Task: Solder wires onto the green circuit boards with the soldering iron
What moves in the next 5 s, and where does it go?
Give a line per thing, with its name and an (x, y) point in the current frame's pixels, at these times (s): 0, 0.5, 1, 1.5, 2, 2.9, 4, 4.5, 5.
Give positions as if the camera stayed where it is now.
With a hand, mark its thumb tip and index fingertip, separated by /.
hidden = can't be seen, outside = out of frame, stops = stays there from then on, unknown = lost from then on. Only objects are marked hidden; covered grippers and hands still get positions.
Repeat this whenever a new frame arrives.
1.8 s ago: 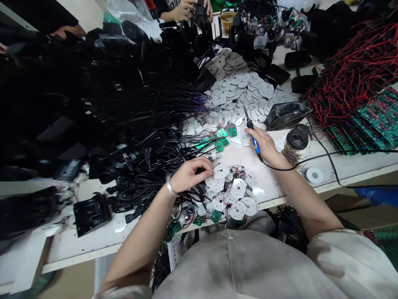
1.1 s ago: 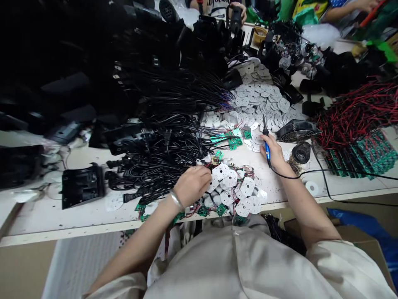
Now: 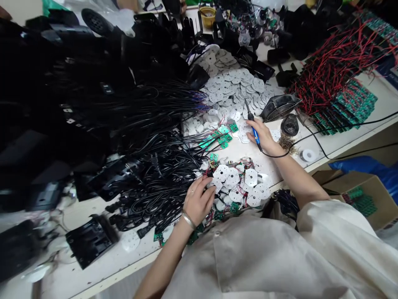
blue-handled soldering iron: (255, 132) (252, 132) (256, 132) (253, 152) (252, 151) (245, 153) (248, 153) (273, 153) (267, 156)
white round LED board: hidden (243, 137) (243, 137) (241, 143) (240, 151) (234, 153) (237, 153) (242, 150) (242, 150)
left hand: (212, 192)/(216, 189) (221, 161)/(219, 162) (214, 168)/(213, 166) (210, 153)/(213, 153) (223, 158)/(221, 159) (227, 151)/(225, 147) (229, 152)/(229, 154) stops
right hand: (248, 133)/(245, 123) (248, 133)/(242, 123) (250, 131)/(244, 123) (245, 150)/(242, 142) (246, 151)/(239, 146) (239, 154)/(234, 146) (241, 153)/(236, 143) (265, 145)/(260, 149) (258, 148)/(253, 154)

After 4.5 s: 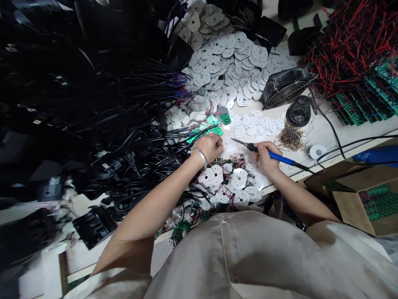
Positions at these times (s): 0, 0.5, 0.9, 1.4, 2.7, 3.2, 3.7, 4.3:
blue-handled soldering iron: (269, 154) (262, 154) (259, 155) (259, 155) (314, 168) (309, 165) (269, 153) (259, 158)
left hand: (219, 147)/(220, 150) (221, 148)/(221, 150) (221, 148)/(221, 149) (221, 148)/(221, 149) (221, 146)/(219, 145) (217, 140)/(218, 136) (221, 143)/(221, 147) (221, 143)/(221, 146)
right hand: (259, 143)/(254, 146) (252, 145)/(247, 150) (248, 147)/(245, 152) (248, 148)/(244, 152) (310, 156)/(303, 153) (305, 154)/(301, 149) (260, 144)/(254, 146) (250, 150)/(245, 152)

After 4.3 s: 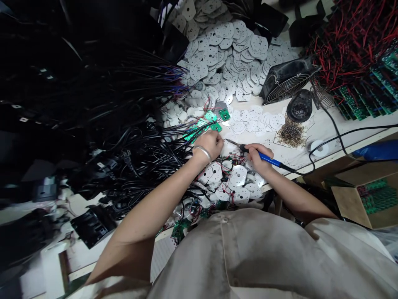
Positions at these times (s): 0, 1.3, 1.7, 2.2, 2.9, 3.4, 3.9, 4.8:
blue-handled soldering iron: (259, 154) (256, 155) (257, 155) (256, 156) (259, 155) (243, 152) (243, 152) (254, 154)
left hand: (220, 140)/(220, 142) (219, 143)/(220, 144) (218, 144)/(219, 145) (219, 143)/(220, 145) (218, 144)/(219, 145) (219, 144)/(220, 146) (223, 144)/(223, 144) (62, 202)/(65, 205)
right hand: (250, 147)/(244, 148) (247, 148)/(241, 149) (246, 147)/(240, 148) (247, 148)/(240, 150) (251, 146)/(244, 146) (234, 155)/(231, 145) (239, 155)/(236, 144) (243, 154)/(245, 138)

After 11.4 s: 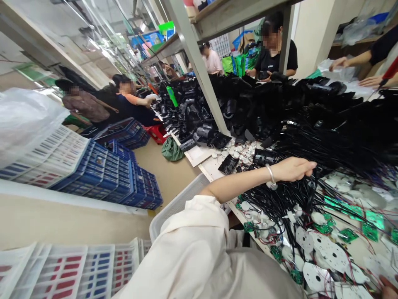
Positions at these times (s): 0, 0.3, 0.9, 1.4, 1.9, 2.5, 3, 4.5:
left hand: (317, 162)/(306, 174) (382, 164)/(367, 180) outside outside outside outside outside outside/(394, 251)

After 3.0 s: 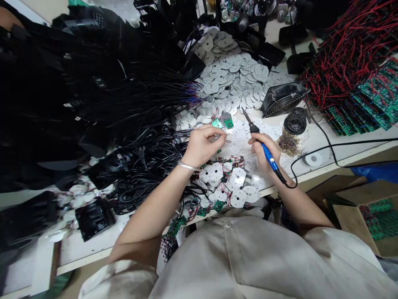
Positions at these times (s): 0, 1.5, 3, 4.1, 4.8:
blue-handled soldering iron: (264, 149) (254, 151) (264, 160) (257, 162) (262, 160)
left hand: (224, 137)/(226, 139) (231, 139)/(230, 140) (228, 145)/(228, 148) stops
right hand: (254, 144)/(250, 136) (245, 147)/(243, 143) (255, 151)/(252, 154) (246, 155)/(245, 154) (253, 152)/(251, 152)

